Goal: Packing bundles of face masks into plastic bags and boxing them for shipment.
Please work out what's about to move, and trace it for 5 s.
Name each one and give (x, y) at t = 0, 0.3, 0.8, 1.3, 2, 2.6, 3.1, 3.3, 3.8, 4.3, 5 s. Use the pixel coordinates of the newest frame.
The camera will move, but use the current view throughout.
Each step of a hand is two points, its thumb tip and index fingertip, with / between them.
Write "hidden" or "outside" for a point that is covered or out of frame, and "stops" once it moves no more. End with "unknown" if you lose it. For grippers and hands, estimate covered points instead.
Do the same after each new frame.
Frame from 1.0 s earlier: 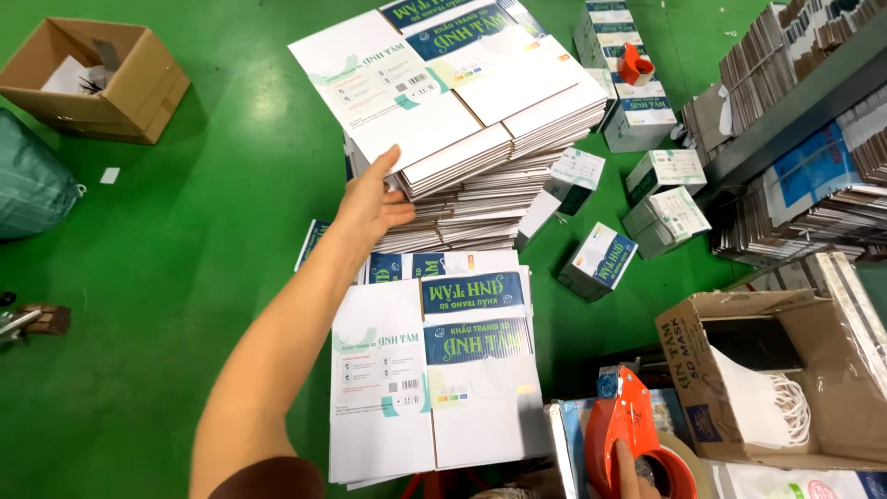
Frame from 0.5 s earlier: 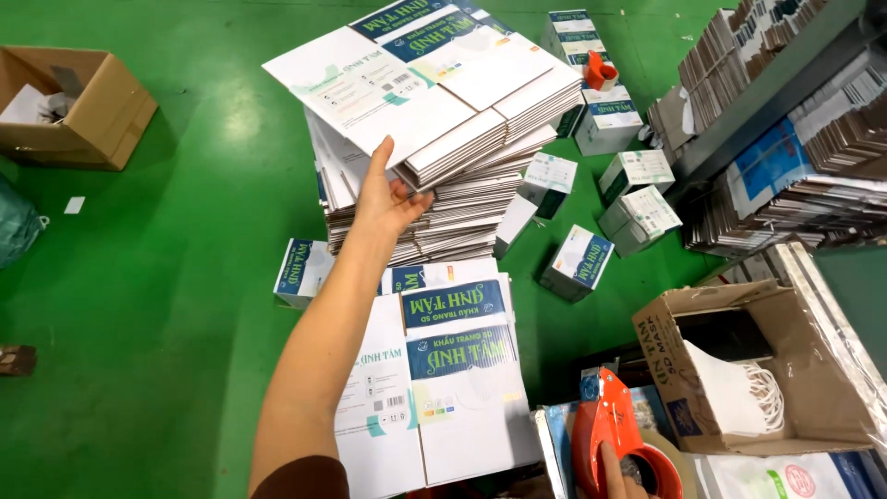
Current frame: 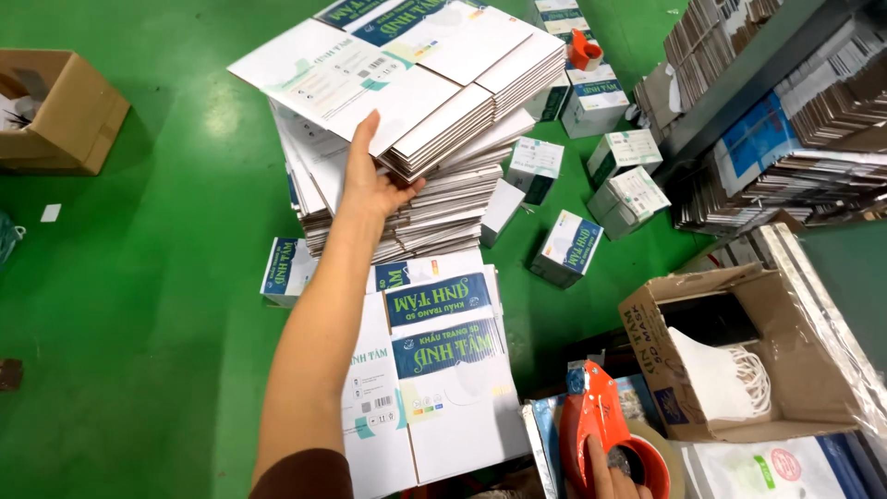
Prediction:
bundle of flattened white printed cartons: (402, 78) (411, 75) (413, 226) (364, 372) (404, 451) stops
white and blue 'Thank you' carton: hidden hidden hidden hidden (429, 394) (400, 418) (468, 458) (484, 445) (463, 443) (448, 418) (458, 375)
left hand: (367, 112)/(398, 136) (401, 117)/(409, 116) (320, 344)/(323, 314) outside/(282, 468) (326, 417)/(292, 382) (358, 350)/(332, 328) (470, 493)/(435, 487) (519, 491)/(475, 468) (322, 384)/(393, 327) (447, 466)/(435, 394) (464, 290)/(414, 304)
right hand: (577, 487)/(596, 436) (578, 483)/(596, 431) (588, 461)/(613, 412) (594, 447)/(619, 397) outside/(621, 486) outside (541, 463)/(548, 393) (519, 395)/(542, 332) (611, 495)/(590, 420) (567, 458)/(552, 378) (628, 493)/(648, 462)

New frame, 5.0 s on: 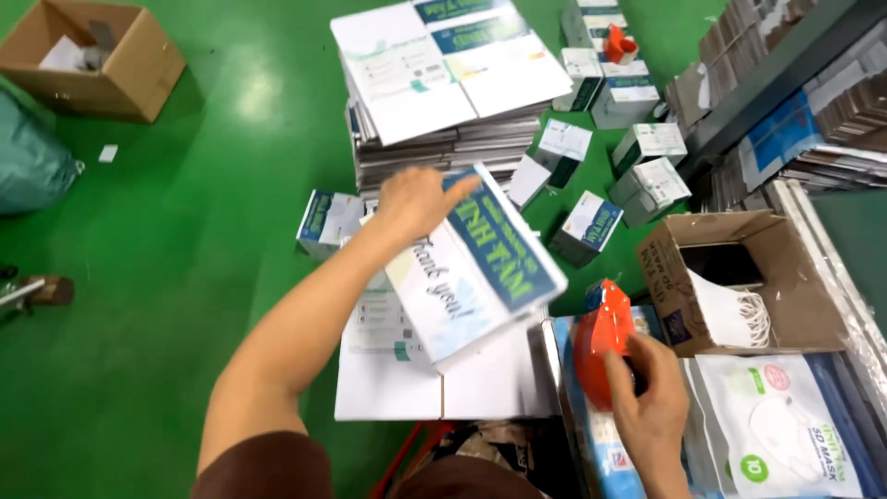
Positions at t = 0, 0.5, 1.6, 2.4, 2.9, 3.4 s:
white and blue 'Thank you' carton: (468, 266) (474, 276) (470, 287) (481, 275) (483, 249) (465, 251)
orange tape dispenser with clear tape: (610, 349) (659, 322) (523, 257) (547, 259) (595, 355) (645, 329)
left hand: (478, 186)/(433, 204) (477, 192)/(440, 215) (413, 119)/(416, 132) (439, 239)/(444, 214) (423, 218)/(424, 217) (420, 214)/(407, 230)
right hand: (610, 357)/(631, 336) (706, 360)/(681, 339) (567, 291)/(567, 247) (552, 257)/(552, 235) (545, 403)/(567, 345) (573, 369)/(611, 315)

